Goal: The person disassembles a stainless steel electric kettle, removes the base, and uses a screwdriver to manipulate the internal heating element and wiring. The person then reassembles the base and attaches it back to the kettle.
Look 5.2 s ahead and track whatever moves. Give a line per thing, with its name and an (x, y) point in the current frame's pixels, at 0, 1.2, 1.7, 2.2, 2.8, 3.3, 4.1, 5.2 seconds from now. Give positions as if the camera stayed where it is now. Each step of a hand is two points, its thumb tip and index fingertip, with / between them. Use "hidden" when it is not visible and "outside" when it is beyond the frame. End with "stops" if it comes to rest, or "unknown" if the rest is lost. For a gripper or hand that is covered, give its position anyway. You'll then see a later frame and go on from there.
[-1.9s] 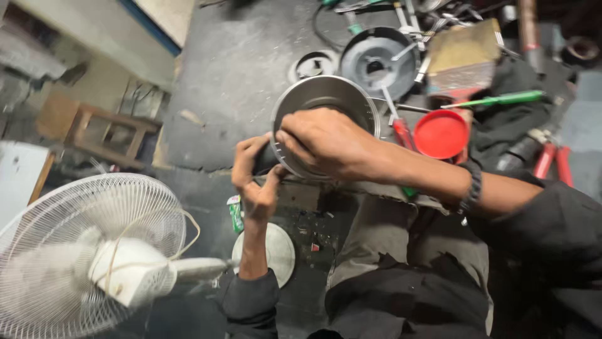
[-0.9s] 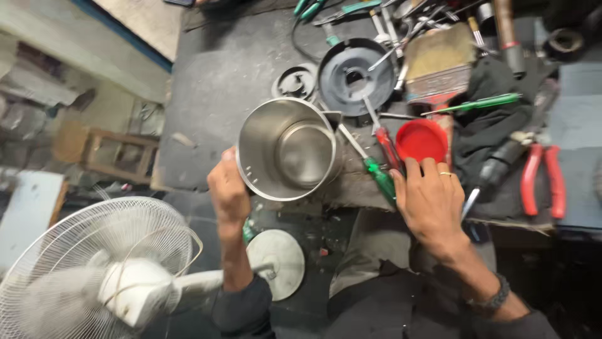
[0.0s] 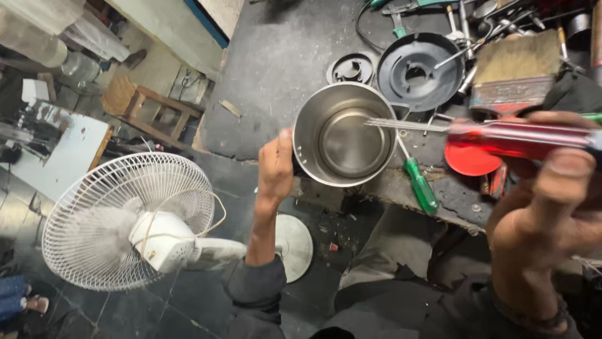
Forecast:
red-handled screwdriver: (494, 135) (375, 125) (372, 116) (367, 118) (367, 121) (366, 122) (363, 124) (360, 122)
left hand: (281, 129)/(301, 128) (281, 133)/(301, 129) (281, 135)/(302, 131) (281, 135)/(302, 134) (279, 135)/(302, 134) (278, 137)/(300, 142) (278, 139)/(298, 146) (278, 137)/(300, 132)
right hand: (559, 152)/(521, 145) (407, 112)/(418, 84) (395, 105)/(416, 60) (388, 106)/(414, 63) (393, 99)/(411, 65) (394, 112)/(409, 68) (382, 118)/(401, 76) (377, 113)/(401, 63)

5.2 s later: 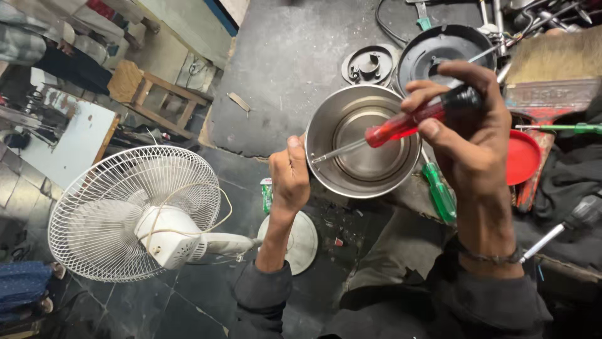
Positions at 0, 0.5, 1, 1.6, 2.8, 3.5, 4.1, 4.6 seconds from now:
red-handled screwdriver: (392, 129) (386, 131) (388, 133) (396, 156) (379, 149) (381, 151) (370, 148) (377, 148)
left hand: (294, 139)/(317, 133) (293, 140)/(315, 138) (293, 136)/(312, 149) (298, 118)/(314, 131) (300, 115)/(300, 136) (300, 115)/(300, 138) (299, 111)/(302, 133) (300, 109)/(304, 132)
right hand: (413, 119)/(445, 62) (401, 123)/(442, 78) (405, 127)/(445, 71) (415, 168)/(428, 134) (417, 150)/(381, 151) (389, 168)/(401, 138) (405, 168)/(401, 145) (376, 159)/(409, 128)

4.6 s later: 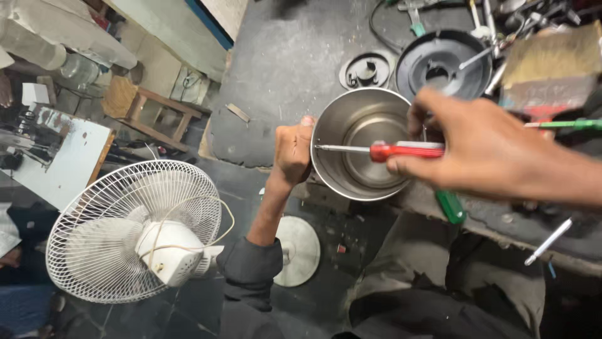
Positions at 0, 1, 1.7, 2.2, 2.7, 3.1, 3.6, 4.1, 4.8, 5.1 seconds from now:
stainless steel kettle with black handle: (364, 144) (370, 146) (381, 126) (400, 132) (395, 130) (384, 135) (401, 128) (398, 127) (383, 130) (383, 128)
red-handled screwdriver: (390, 151) (392, 155) (532, 111) outside (566, 139) (581, 128) (532, 150) (531, 156) (515, 142) (512, 142)
left hand: (308, 117)/(313, 139) (309, 120)/(322, 140) (302, 109)/(328, 104) (325, 168)/(340, 142) (329, 176)/(336, 151) (325, 183)/(329, 157) (360, 208)/(352, 160) (367, 214)/(350, 164) (352, 204)/(342, 168) (377, 203)/(349, 177)
right hand: (391, 162)/(420, 129) (410, 180)/(379, 148) (521, 126)/(507, 113) outside (567, 158)/(587, 148) (579, 150)/outside (545, 174)/(573, 161) (545, 171)/(569, 151) (534, 163)/(550, 136) (530, 167)/(549, 140)

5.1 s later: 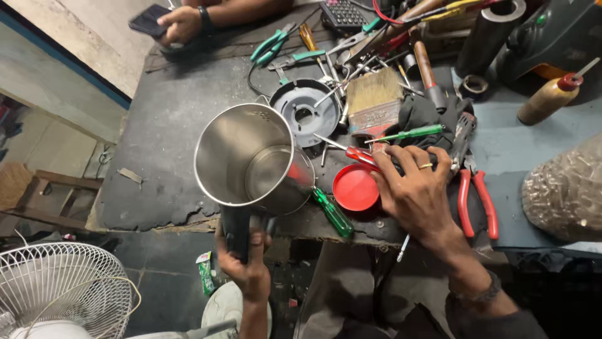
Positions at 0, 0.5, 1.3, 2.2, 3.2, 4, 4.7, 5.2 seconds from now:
stainless steel kettle with black handle: (252, 163) (199, 67) (245, 12) (262, 29) (270, 19) (279, 18) (284, 14) (284, 7)
white kettle connector with test wires: hidden (349, 67) (342, 64) (336, 56) (340, 52) (328, 56) (328, 47) (331, 45)
left hand: (257, 235)/(234, 216) (172, 146)/(181, 156) (181, 45)/(207, 37) (195, 54)/(222, 47) (201, 56)/(230, 47) (209, 57)/(237, 58) (225, 58)/(248, 51) (224, 61)/(247, 55)
right hand: (376, 174)/(377, 149) (345, 85)/(343, 70) (343, 90)/(338, 78) (346, 65)/(343, 52) (349, 61)/(357, 50) (332, 74)/(342, 54) (338, 69)/(338, 41) (345, 64)/(341, 38)

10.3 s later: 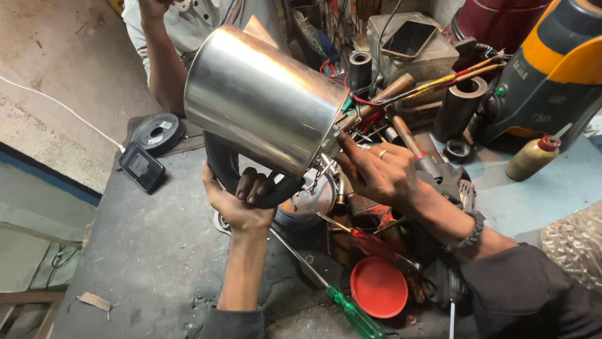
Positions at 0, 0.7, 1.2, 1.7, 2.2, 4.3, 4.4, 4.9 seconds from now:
stainless steel kettle with black handle: (263, 102) (266, 100) (187, 108) (155, 139) (139, 195) (131, 228) stops
white kettle connector with test wires: (330, 139) (332, 143) (340, 138) (342, 136) (340, 139) hidden hidden hidden
left hand: (201, 167)/(233, 150) (196, 166)/(230, 144) (125, 189)/(155, 157) (130, 177)/(138, 164) (102, 246)/(122, 236) unknown
right hand: (340, 154)/(343, 133) (343, 158)/(346, 134) (339, 156)/(356, 131) (345, 151)/(359, 123) (353, 156)/(357, 132) unknown

